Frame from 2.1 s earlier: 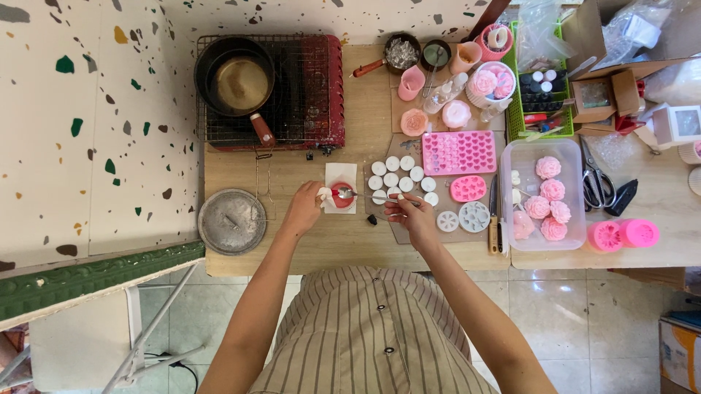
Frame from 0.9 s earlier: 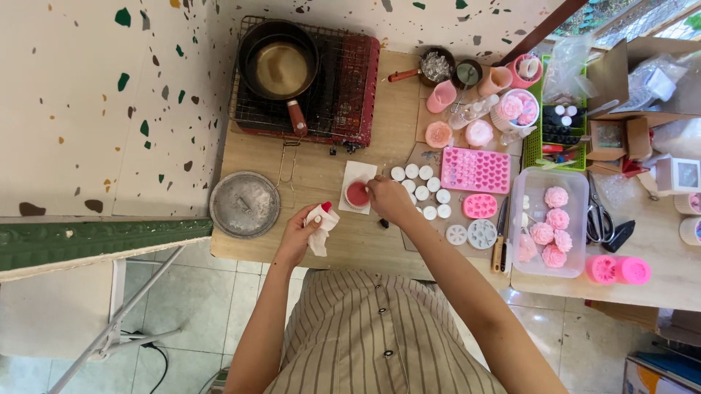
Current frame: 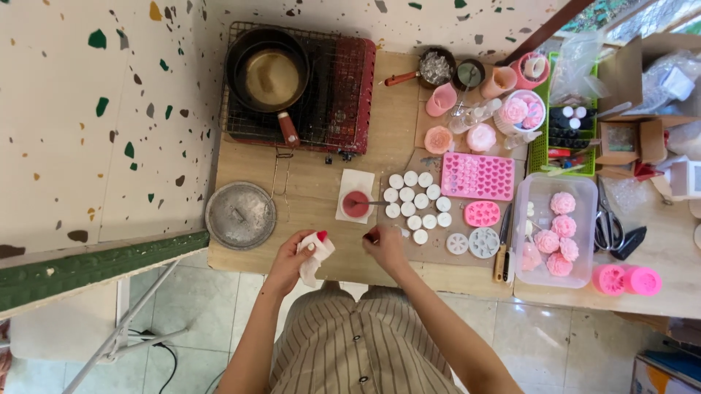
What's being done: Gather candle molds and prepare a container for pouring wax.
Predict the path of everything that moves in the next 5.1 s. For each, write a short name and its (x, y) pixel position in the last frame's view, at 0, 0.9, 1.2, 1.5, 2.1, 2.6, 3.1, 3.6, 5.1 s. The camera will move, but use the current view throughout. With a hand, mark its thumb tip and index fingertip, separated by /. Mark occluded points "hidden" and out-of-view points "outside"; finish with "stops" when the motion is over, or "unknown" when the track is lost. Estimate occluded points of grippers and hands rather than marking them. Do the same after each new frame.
small red dye bottle: (320, 238) (342, 236) (335, 237) (328, 237) (311, 238) (337, 251) (333, 267) (351, 276) hidden
black bottle cap: (370, 238) (357, 236) (353, 239) (341, 248) (329, 252) (357, 254) (356, 267) (385, 273) (454, 251)
crumpled white tissue: (313, 257) (331, 252) (329, 246) (320, 239) (308, 254) (313, 269) (309, 278) (342, 259) (429, 261)
left hand: (313, 244)/(317, 233) (337, 245)/(341, 225) (335, 242)/(337, 227) (320, 229)/(321, 229) (296, 222)/(309, 213) (318, 251)/(325, 234) (316, 266)/(316, 255) (324, 233)/(348, 214) (436, 250)/(426, 264)
right hand: (365, 241)/(371, 239) (366, 236)/(364, 221) (353, 248)/(346, 232) (338, 255)/(336, 240) (335, 262)/(325, 252) (365, 253)/(368, 261) (355, 276)/(358, 258) (387, 285)/(383, 265) (456, 258)/(459, 246)

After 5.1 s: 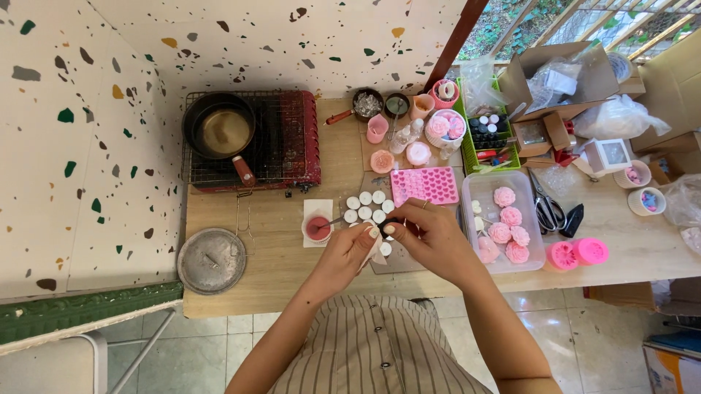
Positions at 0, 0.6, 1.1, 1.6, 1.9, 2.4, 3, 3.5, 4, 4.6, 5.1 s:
small red dye bottle: hidden (384, 250) hidden hidden hidden hidden (491, 197) (514, 186) (511, 182) (485, 193) (511, 132)
black bottle cap: (388, 227) (387, 234) (384, 226) (385, 225) (393, 229) (452, 212) (522, 191) (539, 182) (532, 182) (508, 188) hidden
crumpled white tissue: (373, 243) (374, 249) (374, 238) (376, 242) (380, 246) (393, 236) (423, 218) (489, 201) (500, 185) (451, 202) (404, 211)
left hand: (374, 229)/(375, 249) (383, 243)/(394, 242) (387, 243)/(380, 225) (386, 240)/(383, 233) (391, 245)/(400, 236) (406, 244)/(394, 232) (411, 183)/(447, 205) (488, 176)/(510, 178) (519, 187)/(504, 180) (448, 184)/(452, 188) (398, 209)/(402, 205)
right hand: (388, 229)/(390, 219) (391, 238)/(382, 224) (387, 231)/(382, 220) (386, 231)/(378, 213) (393, 233)/(393, 223) (401, 228)/(408, 229) (522, 198)/(518, 183) (539, 191)/(541, 172) (529, 189)/(530, 174) (517, 193)/(511, 180) (516, 131)/(518, 124)

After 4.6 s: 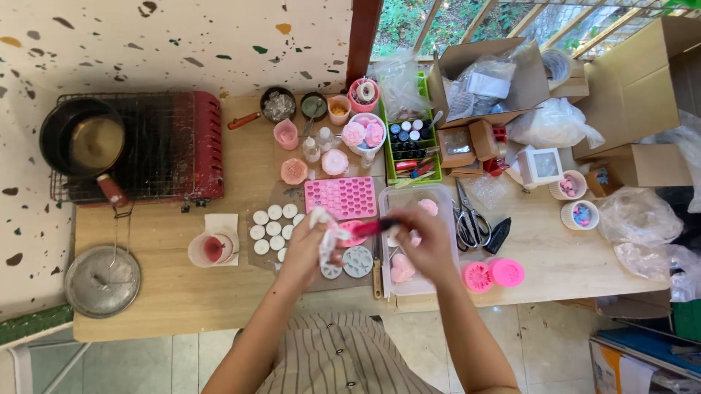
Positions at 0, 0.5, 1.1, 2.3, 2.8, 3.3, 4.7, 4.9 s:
small red dye bottle: (363, 230) (434, 141) (432, 142) hidden hidden hidden hidden hidden
crumpled white tissue: (329, 238) (296, 237) (304, 215) (222, 314) hidden hidden hidden hidden
metal spoon: (220, 247) (220, 247) (220, 247) (211, 246) hidden hidden (197, 243) (240, 254)
translucent pouring cup with pink wax: (209, 250) (209, 250) (209, 250) (209, 250) (206, 249) (208, 250) (196, 234) (191, 235)
left hand: (324, 218)/(334, 220) (287, 236)/(297, 229) (289, 217)/(291, 203) (210, 294)/(214, 287) (226, 265)/(211, 235) (225, 266)/(213, 229) (213, 254)/(196, 221) (209, 249)/(193, 222)
right hand: (398, 231)/(390, 217) (439, 141)/(442, 133) (437, 134)/(439, 126) (214, 242)/(211, 237) (194, 253)/(197, 250) (193, 250)/(194, 247) (218, 266)/(215, 258) (271, 253)/(265, 253)

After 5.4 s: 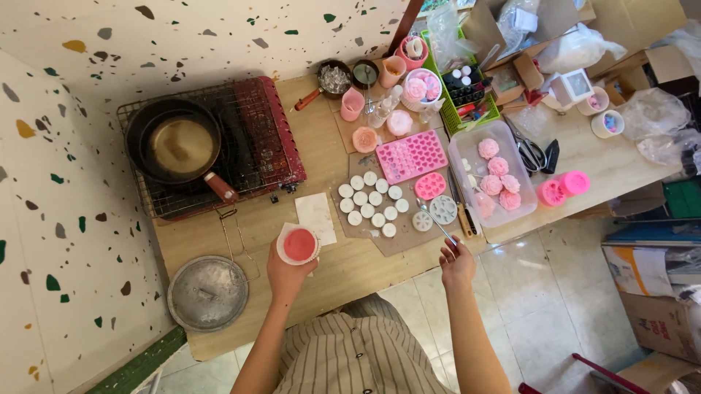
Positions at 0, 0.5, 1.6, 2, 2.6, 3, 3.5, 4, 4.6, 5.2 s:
metal spoon: (435, 221) (373, 112) (351, 108) stops
translucent pouring cup with pink wax: (298, 244) (284, 262) (311, 223) (351, 218) (477, 154) (437, 141) (403, 137) (398, 135) stops
left hand: (316, 260)/(290, 236) (309, 274)/(278, 252) (327, 231)/(291, 210) (340, 242)/(305, 222) (280, 243)/(275, 245) (268, 244)/(266, 252) stops
right hand: (460, 243)/(453, 236) (377, 120)/(376, 112) (321, 247)/(326, 217) (375, 226)/(373, 215) (492, 154)/(493, 150) (453, 138)/(453, 130) (418, 129)/(414, 124) (412, 129)/(407, 125) stops

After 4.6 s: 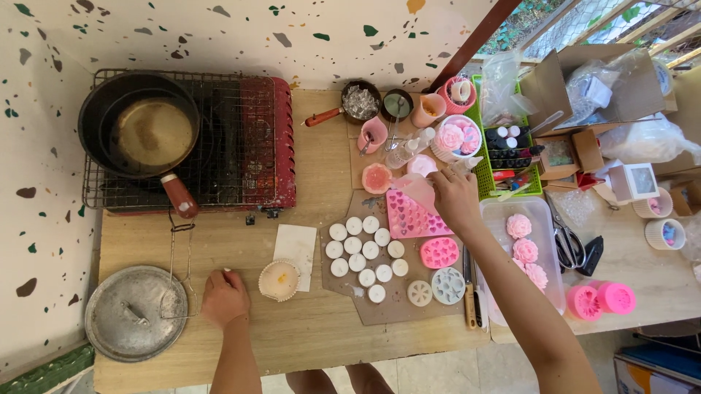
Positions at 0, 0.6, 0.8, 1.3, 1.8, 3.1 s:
translucent pouring cup with pink wax: (414, 189) (413, 189) (413, 187) (416, 187) (451, 190) (443, 368)
right hand: (437, 185)/(431, 178) (433, 183)/(428, 178) (435, 182)/(429, 175) (437, 182)/(433, 177) (478, 190)/(476, 182) (472, 382)/(473, 370)

